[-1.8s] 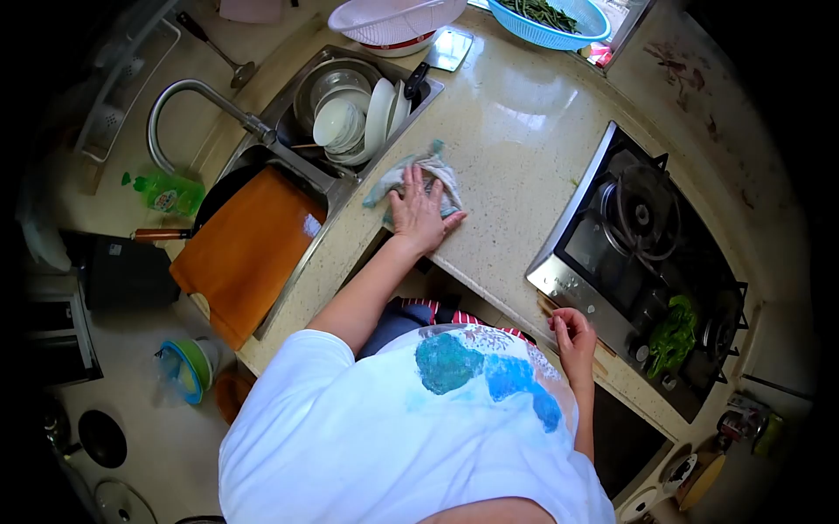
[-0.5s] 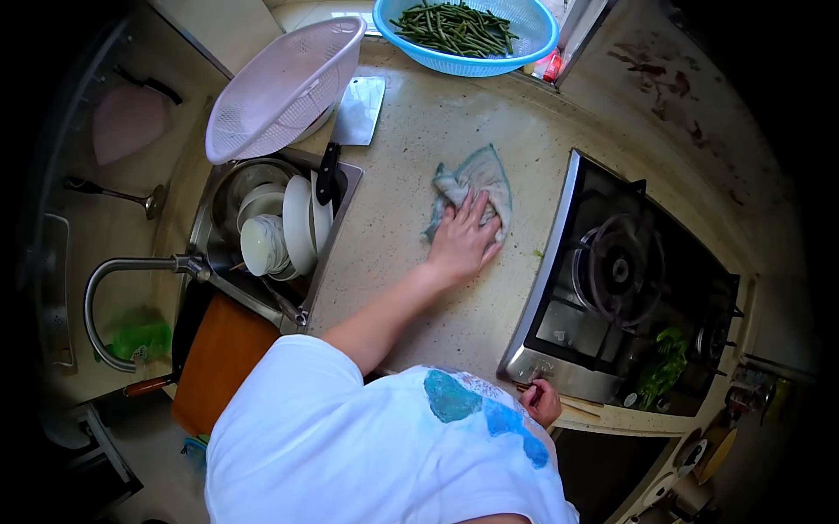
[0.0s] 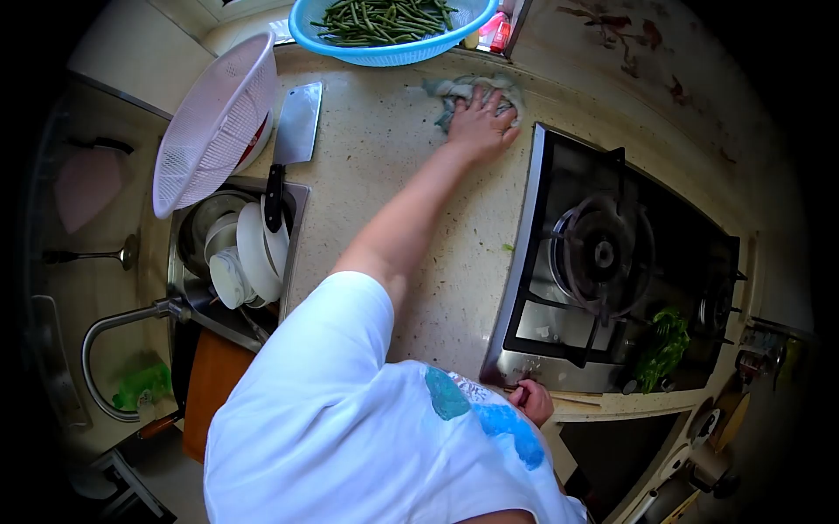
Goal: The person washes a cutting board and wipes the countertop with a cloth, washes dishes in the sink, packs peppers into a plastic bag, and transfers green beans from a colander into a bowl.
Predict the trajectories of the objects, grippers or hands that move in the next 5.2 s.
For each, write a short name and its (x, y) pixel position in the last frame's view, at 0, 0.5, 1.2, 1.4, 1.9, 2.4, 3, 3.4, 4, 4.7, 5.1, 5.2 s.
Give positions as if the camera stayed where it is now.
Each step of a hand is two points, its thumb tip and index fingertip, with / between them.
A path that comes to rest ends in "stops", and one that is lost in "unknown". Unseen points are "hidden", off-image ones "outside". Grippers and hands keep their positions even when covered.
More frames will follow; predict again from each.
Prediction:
white and teal dishcloth: (477, 97) (494, 204) (471, 368) (434, 403) (492, 304) (440, 106) (342, 244) (328, 260) (328, 260) (310, 91) (317, 106) (327, 130)
black-handled cleaver: (292, 141) (292, 141) (292, 141) (292, 141) (292, 141) (292, 141) (292, 141) (294, 137) (474, 173) stops
left hand: (515, 133)/(508, 110) (524, 253)/(523, 223) (461, 334)/(468, 319) (414, 337)/(425, 310) (496, 306)/(510, 288) (476, 129)/(470, 103) (372, 233)/(355, 207) (288, 192)/(274, 178) (420, 236)/(391, 210) (346, 81)/(301, 70) (376, 112)/(385, 101) (385, 141)/(395, 131)

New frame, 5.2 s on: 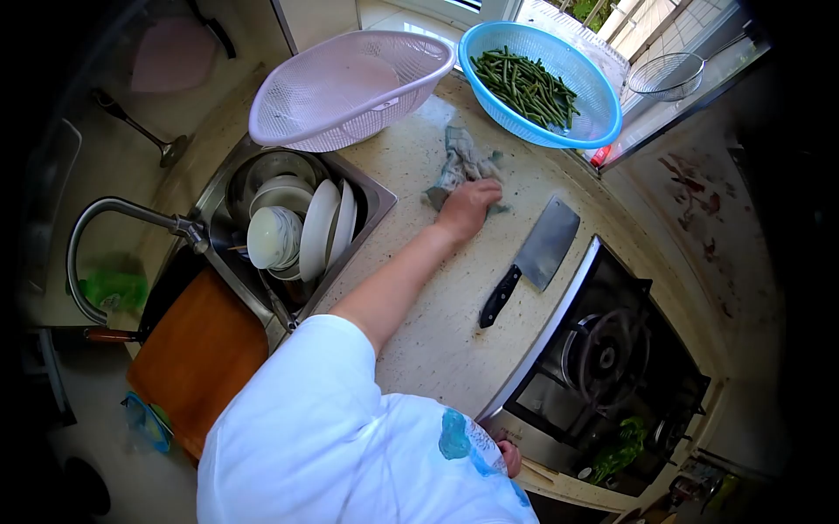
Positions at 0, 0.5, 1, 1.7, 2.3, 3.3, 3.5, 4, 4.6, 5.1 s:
white and teal dishcloth: (465, 166) (421, 179) (446, 134) (467, 301) (462, 421) (565, 466) (564, 467) (498, 447) (441, 398) (359, 387)
wooden chopsticks: (531, 469) (531, 469) (531, 469) (531, 469) (521, 466) (559, 503) (556, 499) (548, 486) (544, 469) (454, 414)
left hand: (484, 196)/(496, 192) (452, 207)/(458, 184) (489, 150)/(492, 135) (454, 313)/(477, 301) (457, 419)/(476, 413) (557, 470)/(573, 469) (551, 478)/(564, 478) (484, 451)/(498, 449) (444, 402)/(453, 399) (363, 386)/(366, 379)
right hand: (492, 447)/(496, 444) (495, 447)/(498, 445) (495, 447)/(498, 446) (502, 454)/(506, 455) (533, 484)/(545, 480) outside unknown

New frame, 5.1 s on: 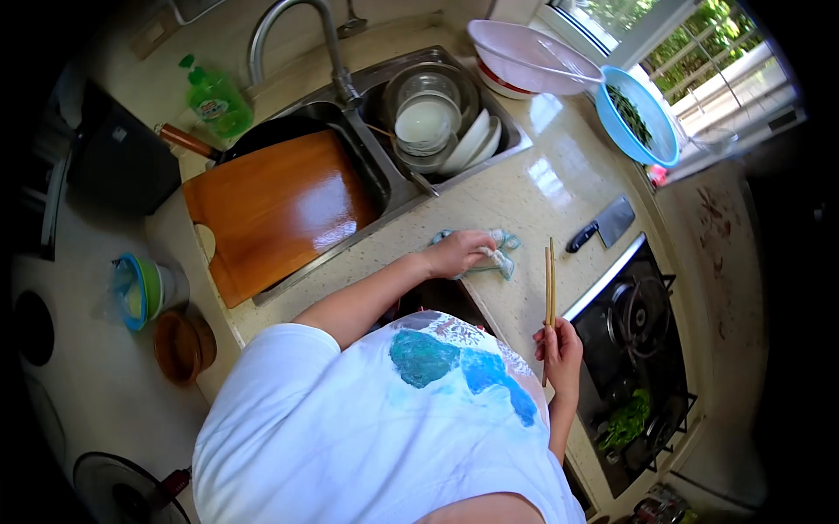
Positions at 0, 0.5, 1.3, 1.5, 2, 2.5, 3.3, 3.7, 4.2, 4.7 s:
white and teal dishcloth: (485, 252) (383, 184) (315, 226) (338, 211) stops
wooden chopsticks: (549, 301) (395, 198) (365, 186) (383, 187) (391, 189) (399, 197) (361, 190) (522, 187) (644, 258) (647, 229)
wooden cutting board: (279, 210) (279, 210) (279, 210) (279, 210) (277, 211) (270, 222) (225, 270) (335, 226) (531, 221) (540, 211)
left hand: (484, 255)/(493, 247) (355, 158)/(358, 145) (299, 202)/(294, 191) (228, 199)/(220, 193) (209, 242)/(212, 235) (208, 248)/(207, 226) (142, 333)/(139, 308) (215, 294)/(214, 259) (472, 221)/(470, 200) (483, 231)/(482, 221)
right hand: (548, 328)/(543, 326) (398, 212)/(390, 217) (379, 198)/(374, 207) (388, 191)/(383, 199) (398, 199)/(394, 205) (404, 214)/(401, 220) (351, 206)/(363, 219) (494, 199)/(511, 208) (632, 250)/(634, 260) (626, 232)/(630, 242)

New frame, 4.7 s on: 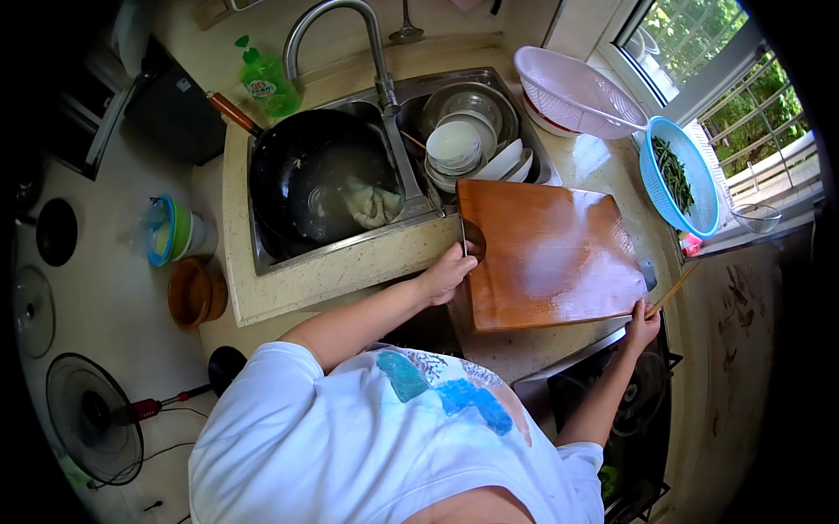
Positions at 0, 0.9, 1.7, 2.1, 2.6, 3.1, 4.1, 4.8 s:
white and teal dishcloth: (370, 203) (370, 203) (333, 179) (326, 190) (325, 178) (300, 184) stops
wooden chopsticks: (662, 300) (593, 240) (336, 216) (369, 203) (344, 197) (307, 179) (341, 197) (326, 174)
left hand: (478, 262)/(482, 251) (422, 212)/(422, 219) (339, 176)/(342, 172) (349, 200)/(346, 194) (329, 174)/(327, 177) (280, 144)/(291, 155) (316, 174)/(325, 172) (296, 153)/(315, 156)
right hand: (639, 298)/(641, 310) (581, 264)/(575, 270) (331, 201)/(331, 213) (361, 199)/(363, 209) (346, 199)/(345, 208) (332, 182)/(339, 192) (344, 143)/(347, 158) (334, 183)/(340, 186)

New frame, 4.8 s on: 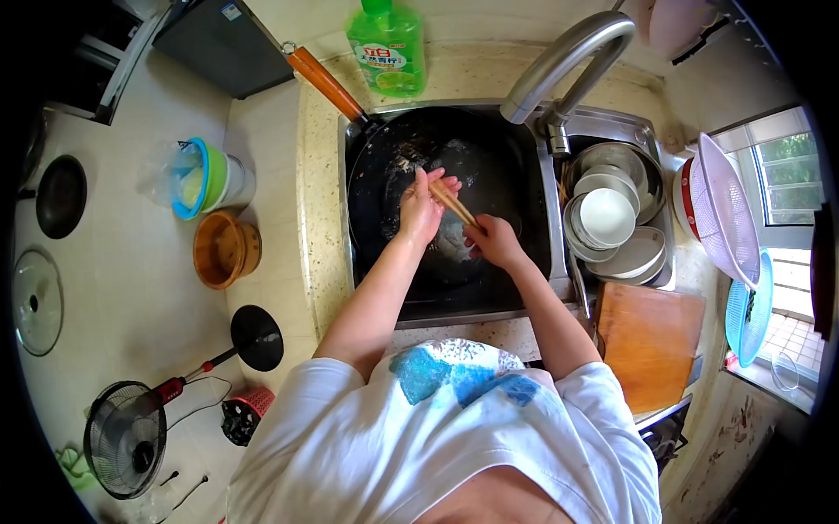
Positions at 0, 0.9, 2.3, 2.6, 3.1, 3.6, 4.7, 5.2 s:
white and teal dishcloth: (452, 244) (449, 203) hidden hidden (442, 224) (442, 224) (442, 224) (476, 221)
wooden chopsticks: (458, 210) (480, 251) (505, 203) (482, 209) (453, 232) (439, 256) (568, 222) (568, 222)
left hand: (420, 170)/(443, 176) (433, 191)/(434, 188) (454, 222)/(458, 199) (447, 227)/(449, 208) (446, 264)/(438, 274) (428, 284)/(428, 295) (450, 255)/(459, 232) (486, 250)/(497, 238)
right hand: (467, 226)/(472, 229) (470, 244)/(474, 263) (527, 187)/(513, 193) (500, 189)/(488, 196) (452, 227)/(459, 231) (481, 209)/(476, 222) (609, 277)/(619, 269) (521, 240)/(504, 236)

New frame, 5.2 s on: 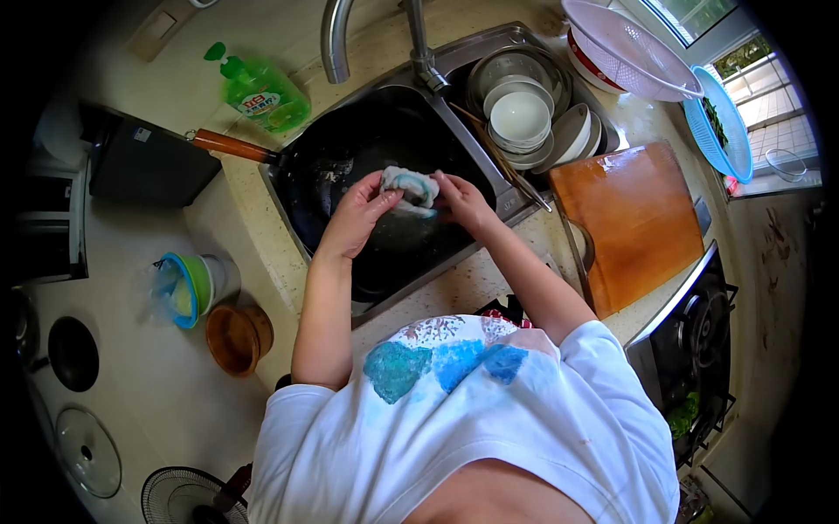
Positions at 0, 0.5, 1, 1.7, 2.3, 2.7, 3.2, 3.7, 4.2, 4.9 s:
white and teal dishcloth: (410, 189) (375, 213) hidden hidden (405, 228) (536, 271) (672, 272) (646, 252) stops
left hand: (399, 194)/(406, 180) (352, 189)/(392, 181) (376, 194)/(388, 189) (396, 205)/(401, 204) (401, 219)/(399, 219) (574, 307)/(572, 262) (678, 297)/(691, 273) (665, 253)/(672, 234) (701, 335)/(712, 316) (632, 506)/(647, 503)
right hand: (439, 175)/(428, 182) (364, 215)/(365, 198) (356, 204)/(353, 201) (376, 195)/(379, 206) (436, 247)/(443, 231) (577, 292)/(566, 277) (675, 361)/(668, 359) (635, 422)/(632, 416) (551, 513)/(560, 515) outside

